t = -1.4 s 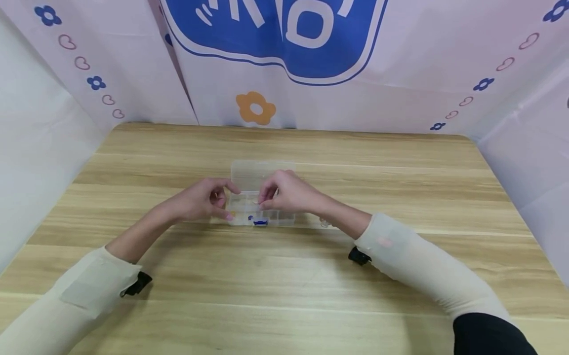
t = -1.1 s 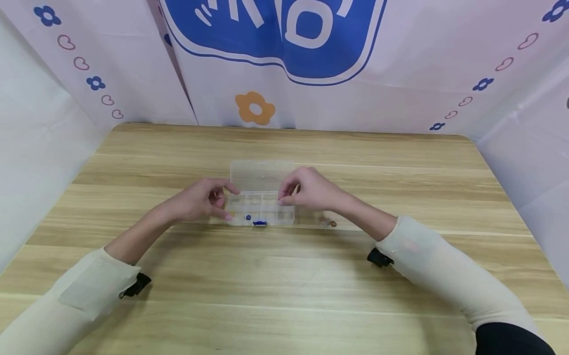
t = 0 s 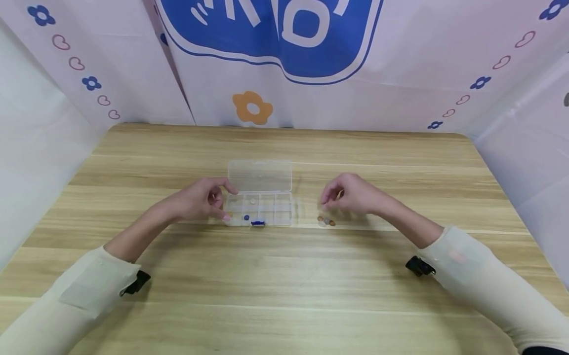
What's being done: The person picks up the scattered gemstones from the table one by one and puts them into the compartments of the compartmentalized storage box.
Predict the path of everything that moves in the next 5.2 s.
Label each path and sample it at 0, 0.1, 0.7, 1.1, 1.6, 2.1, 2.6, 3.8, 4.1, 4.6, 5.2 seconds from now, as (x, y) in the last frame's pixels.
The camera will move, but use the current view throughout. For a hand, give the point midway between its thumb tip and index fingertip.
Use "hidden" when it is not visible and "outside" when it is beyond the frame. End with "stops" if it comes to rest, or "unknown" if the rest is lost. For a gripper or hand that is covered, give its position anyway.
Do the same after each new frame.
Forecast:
amber brown gemstone: (333, 223) (333, 223) (332, 222) (333, 219) (333, 209) (321, 202) (310, 201) (283, 202) (278, 201) (272, 200) (269, 198)
right hand: (316, 208) (318, 211) (326, 223) (329, 221) (328, 211) (317, 204) (304, 202) (276, 202) (272, 201) (266, 199) (264, 199)

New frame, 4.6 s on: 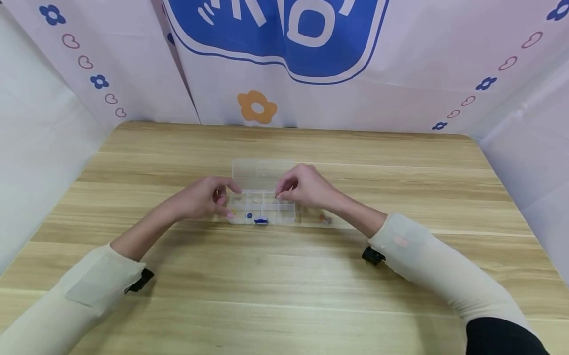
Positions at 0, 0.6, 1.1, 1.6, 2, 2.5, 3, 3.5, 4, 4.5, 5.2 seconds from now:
right hand: (270, 198) (267, 197) (279, 194) (299, 198) (311, 199) (317, 202) (316, 215) (315, 217) (317, 217) (318, 214) (315, 213)

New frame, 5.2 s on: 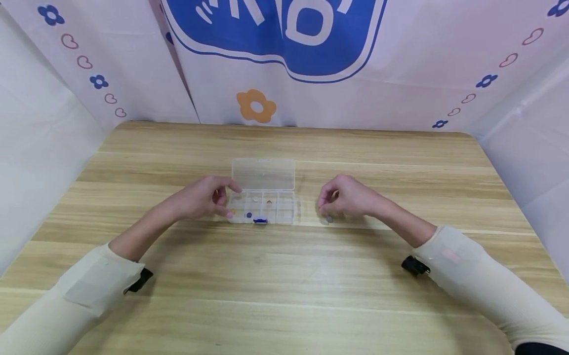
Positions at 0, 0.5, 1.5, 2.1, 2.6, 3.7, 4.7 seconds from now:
peach orange gemstone: (319, 209) (313, 204) (300, 202) (287, 204) (277, 205) (273, 213) (273, 213)
right hand: (314, 212) (306, 207) (294, 204) (280, 204) (271, 206) (284, 201) (318, 217)

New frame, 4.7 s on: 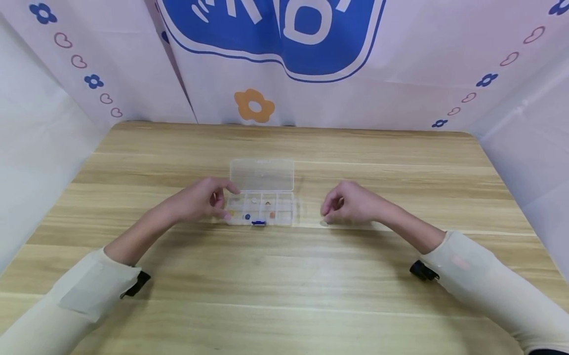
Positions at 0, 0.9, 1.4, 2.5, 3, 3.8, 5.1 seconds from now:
pale blue-gray gemstone: (328, 219) (327, 219) (329, 218) (326, 210) (323, 208) (311, 201) (288, 194)
right hand: (317, 218) (322, 220) (322, 220) (320, 212) (317, 210) (304, 202) (281, 195)

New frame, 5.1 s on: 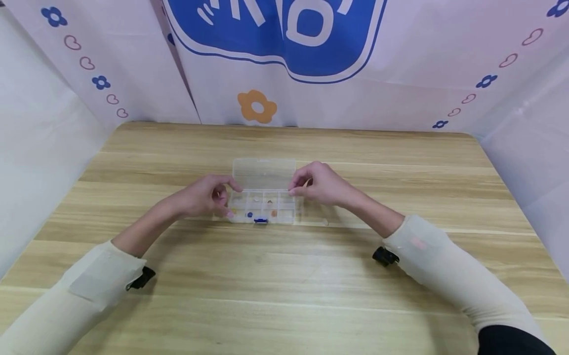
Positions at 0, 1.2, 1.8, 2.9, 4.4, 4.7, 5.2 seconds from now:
translucent whitish gemstone: (325, 222) (325, 222) (325, 222) (323, 219) (317, 205) (314, 203) (309, 200)
right hand: (283, 194) (279, 193) (289, 196) (315, 219) (312, 206) (309, 204) (302, 201)

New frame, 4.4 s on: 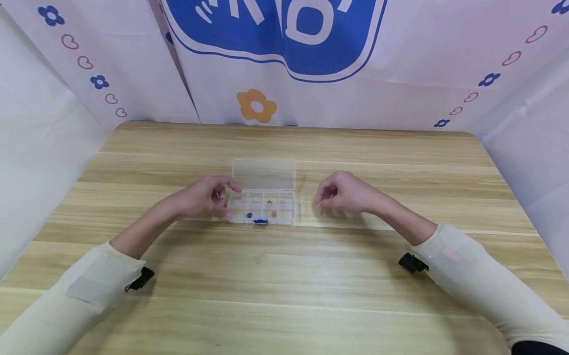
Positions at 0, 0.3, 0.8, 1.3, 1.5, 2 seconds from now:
translucent whitish gemstone: (317, 205) (314, 203) (309, 201) (301, 201) (297, 202) (291, 202)
right hand: (312, 207) (309, 204) (302, 202) (293, 202) (290, 202) (285, 203)

